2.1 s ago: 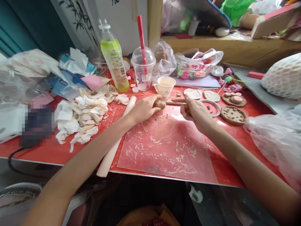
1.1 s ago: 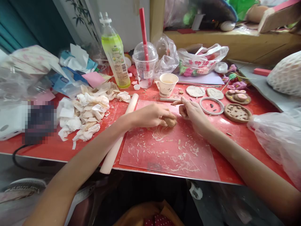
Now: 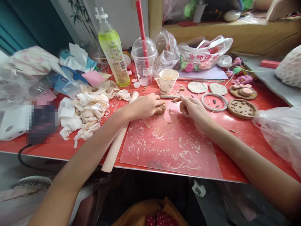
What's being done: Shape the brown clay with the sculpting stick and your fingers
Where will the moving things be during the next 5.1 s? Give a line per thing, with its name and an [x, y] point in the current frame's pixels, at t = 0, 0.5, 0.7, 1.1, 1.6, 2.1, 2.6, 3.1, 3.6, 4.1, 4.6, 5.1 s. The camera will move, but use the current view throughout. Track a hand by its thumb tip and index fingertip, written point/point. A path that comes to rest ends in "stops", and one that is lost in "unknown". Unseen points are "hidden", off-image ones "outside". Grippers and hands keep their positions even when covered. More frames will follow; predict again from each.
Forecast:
brown clay lump: [161, 109] [164, 114] [166, 114] [170, 120] [168, 121] [167, 123] [158, 125] [156, 124] [155, 126] [154, 127] [156, 112] [163, 108]
left hand: [162, 108]/[165, 106] [167, 114]/[171, 113] [169, 115]/[174, 111] [163, 116]/[179, 121] [157, 117]/[179, 124] [166, 127]/[175, 129] [153, 122]/[168, 131] [156, 127]/[164, 125] [157, 130]/[161, 131] [160, 129]/[162, 132] [165, 107]/[164, 112] [177, 104]/[171, 113]
right hand: [181, 95]/[175, 104] [181, 95]/[176, 102] [181, 96]/[175, 102] [180, 96]/[176, 103] [180, 97]/[175, 103] [180, 97]/[178, 104] [180, 95]/[182, 101] [178, 96]/[181, 102] [178, 96]/[180, 102] [177, 98]/[175, 101] [174, 100]/[170, 105] [172, 102]/[169, 111]

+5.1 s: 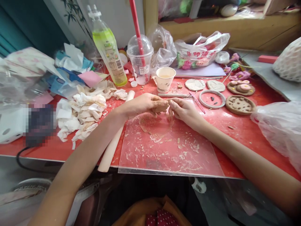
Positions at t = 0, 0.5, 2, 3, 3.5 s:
brown clay lump: [160, 107] [161, 103] [147, 89] [148, 91] [149, 92]
left hand: [173, 102]/[168, 111] [172, 95]/[164, 109] [146, 82]/[148, 90] [148, 85]/[148, 93] [149, 86]/[150, 94]
right hand: [169, 100]/[167, 109] [173, 94]/[167, 106] [161, 128]/[148, 120] [163, 132]/[148, 124] [162, 133]/[149, 126]

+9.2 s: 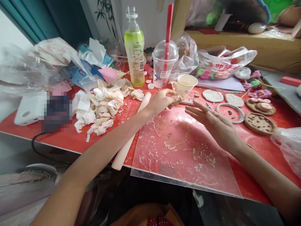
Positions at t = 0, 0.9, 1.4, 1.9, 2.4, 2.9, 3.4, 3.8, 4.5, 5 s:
brown clay lump: [174, 100] [176, 99] [188, 100] [189, 103] [188, 106] [190, 112] [185, 106] [185, 100] [192, 110] [187, 112]
left hand: [182, 97]/[180, 98] [187, 92]/[187, 99] [193, 108]/[199, 91] [189, 112]/[195, 95] [179, 106]/[186, 101] [180, 105]/[180, 109] [185, 93]/[181, 103] [187, 89]/[181, 96] [196, 110]/[195, 99] [185, 102]/[182, 105]
right hand: [206, 116]/[196, 101] [197, 91]/[194, 74] [200, 96]/[186, 90] [197, 99]/[184, 104] [192, 102]/[181, 105] [195, 102]/[185, 114] [193, 104]/[184, 113] [187, 109]/[182, 99] [190, 104]/[185, 112] [189, 104]/[182, 113]

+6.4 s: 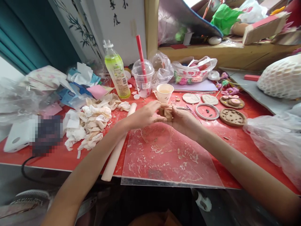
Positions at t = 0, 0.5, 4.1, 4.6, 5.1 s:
brown clay lump: [168, 114] [166, 113] [191, 66] [166, 59] [189, 61]
left hand: [165, 119]/[170, 108] [163, 114]/[170, 108] outside [158, 25]/[167, 46] [210, 30]/[201, 44]
right hand: [171, 107]/[168, 113] [169, 109]/[163, 110] outside/[168, 31] [200, 37]/[174, 49] [190, 54]/[183, 59]

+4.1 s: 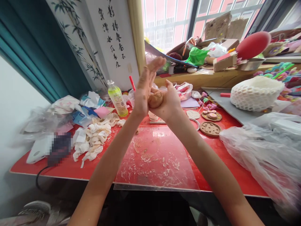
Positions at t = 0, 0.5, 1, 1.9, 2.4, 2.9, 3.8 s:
brown clay lump: [156, 99] [145, 93] [160, 94] [157, 95] [152, 88] [149, 110] hidden
left hand: [155, 69]/[167, 70] [138, 76]/[143, 88] [163, 81]/[162, 86] [160, 83]/[157, 97] [150, 72]/[156, 89] [139, 74]/[145, 74] [143, 80]/[148, 96]
right hand: [161, 68]/[141, 82] [164, 81]/[151, 86] [162, 88]/[157, 92] [164, 74]/[151, 87] [159, 85]/[145, 92] [144, 98]/[149, 106] [156, 80]/[143, 98]

